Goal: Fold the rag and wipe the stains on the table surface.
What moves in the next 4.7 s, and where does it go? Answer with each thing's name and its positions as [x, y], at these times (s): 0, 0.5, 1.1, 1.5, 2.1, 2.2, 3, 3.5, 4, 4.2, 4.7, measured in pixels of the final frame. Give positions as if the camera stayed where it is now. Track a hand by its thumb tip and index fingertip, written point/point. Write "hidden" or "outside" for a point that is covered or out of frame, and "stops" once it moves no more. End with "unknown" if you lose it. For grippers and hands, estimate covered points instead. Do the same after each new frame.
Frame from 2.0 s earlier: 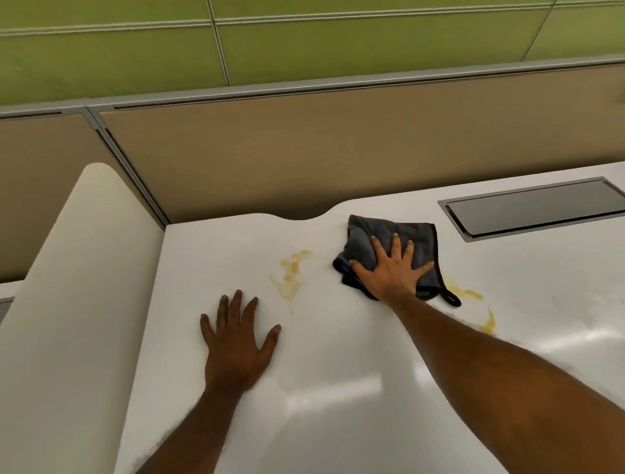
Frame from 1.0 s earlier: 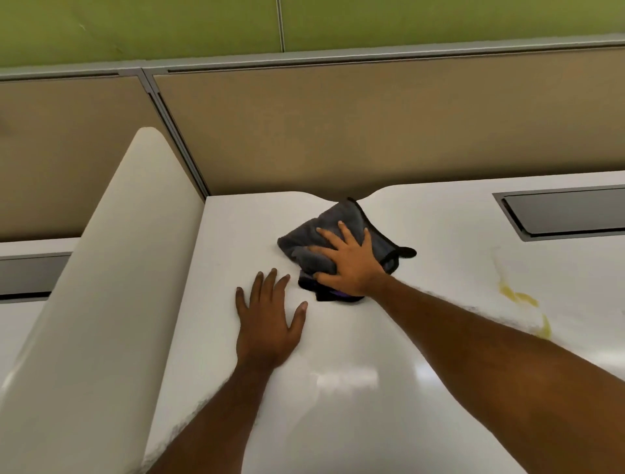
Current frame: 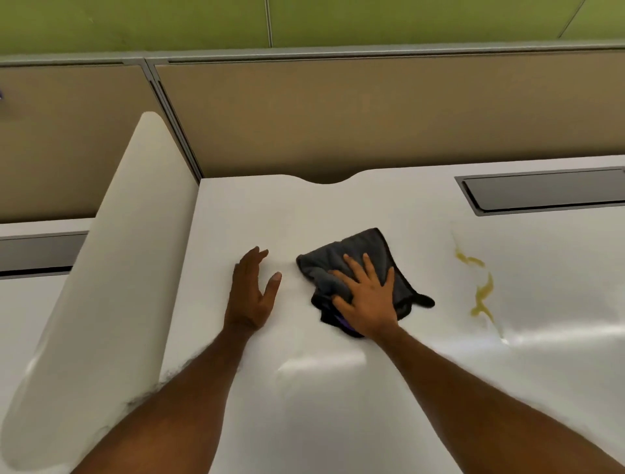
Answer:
dark gray and purple rag: [358, 281] [365, 321] [315, 355] [322, 421] [375, 449] [384, 452] [508, 378] [562, 339] [458, 302] [501, 289] [482, 266]
left hand: [276, 273]/[266, 253] [293, 314]/[288, 284] [237, 347]/[232, 319] [246, 372]/[244, 343] [284, 400]/[281, 366] [289, 394]/[284, 363] [373, 380]/[357, 336] [391, 338]/[371, 302] [397, 324]/[368, 291] [397, 315]/[370, 281] [388, 301]/[361, 266]
right hand: [333, 297]/[331, 269] [339, 359]/[333, 319] [281, 387]/[284, 345] [305, 469]/[294, 418] outside/[341, 439] outside/[357, 443] [451, 374]/[476, 342] [515, 333]/[536, 310] [429, 319]/[429, 286] [470, 300]/[480, 273] [441, 262]/[462, 245]

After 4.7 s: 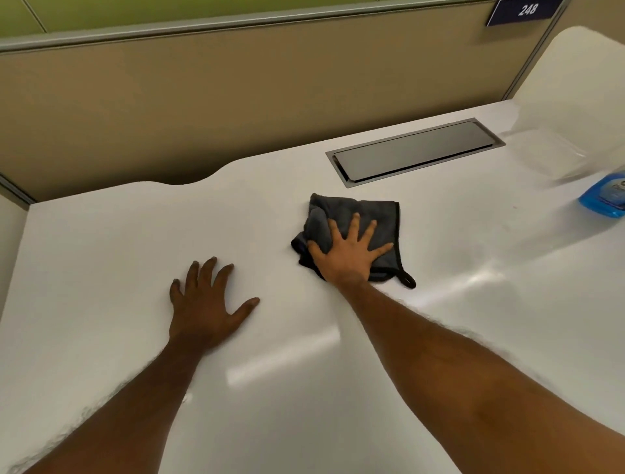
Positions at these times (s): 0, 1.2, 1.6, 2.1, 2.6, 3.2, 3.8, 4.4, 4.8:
dark gray and purple rag: [351, 237] [331, 213] [243, 253] [374, 250] [367, 289] [203, 423] [322, 423] [406, 396] [395, 398]
left hand: [252, 297]/[228, 266] [219, 284]/[200, 259] [180, 302]/[160, 278] [186, 324]/[167, 299] [146, 383]/[134, 353] [122, 459]/[111, 406] [217, 456]/[209, 395] [357, 398]/[334, 363] [347, 373]/[323, 353]
right hand: [309, 243]/[332, 220] [292, 224]/[312, 198] [211, 281]/[219, 247] [344, 265]/[356, 236] [324, 303]/[343, 271] outside/[170, 419] [292, 468]/[294, 409] [371, 442]/[373, 379] [423, 390]/[415, 375]

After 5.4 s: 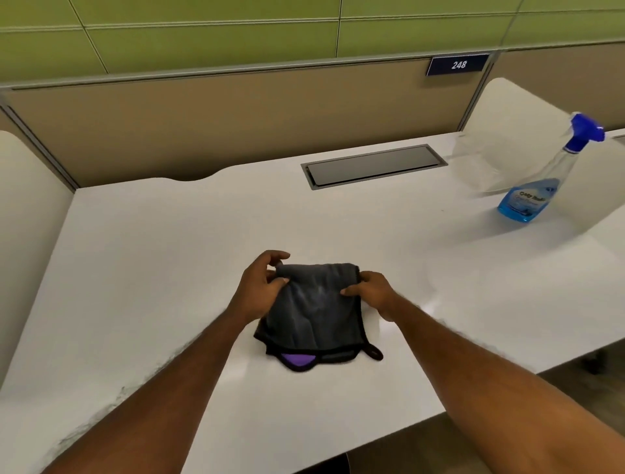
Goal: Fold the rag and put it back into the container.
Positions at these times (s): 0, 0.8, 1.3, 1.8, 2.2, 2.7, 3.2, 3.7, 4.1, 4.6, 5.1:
dark gray and purple rag: [312, 313] [312, 266] [320, 248] [343, 245] [417, 233] [462, 217] [468, 165] [514, 89] [523, 107] [507, 152] [503, 158]
left hand: [283, 278]/[289, 257] [262, 213]/[251, 211] [281, 265]/[286, 220] [297, 245]/[298, 221] [376, 218]/[371, 209] [432, 199]/[420, 197] [445, 147]/[428, 148] [489, 77]/[470, 76] [497, 110]/[497, 110] [495, 145]/[481, 145] [498, 151]/[478, 145]
right hand: [342, 292]/[344, 283] [360, 221]/[375, 213] [368, 264]/[367, 218] [400, 248]/[404, 234] [476, 212]/[472, 207] [506, 197]/[504, 195] [494, 154]/[509, 145] [547, 73]/[544, 63] [545, 95]/[544, 88] [526, 140]/[526, 142] [516, 159]/[518, 154]

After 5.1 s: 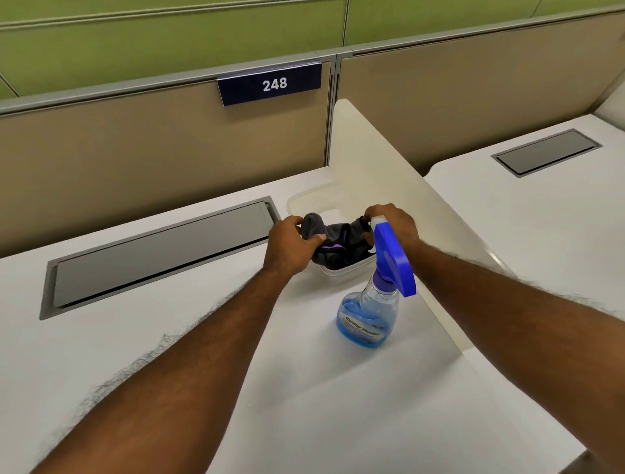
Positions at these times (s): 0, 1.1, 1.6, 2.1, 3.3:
blue spray bottle: [373, 294] [371, 297] [372, 296] [403, 240] [329, 184]
left hand: [324, 235]/[303, 220] [270, 317]/[254, 303] [253, 354]/[236, 326] [309, 302]/[279, 264] [338, 261]/[300, 231]
right hand: [364, 236]/[369, 225] [375, 316]/[387, 285] [358, 306]/[372, 288] [386, 243]/[398, 232] [322, 192]/[325, 176]

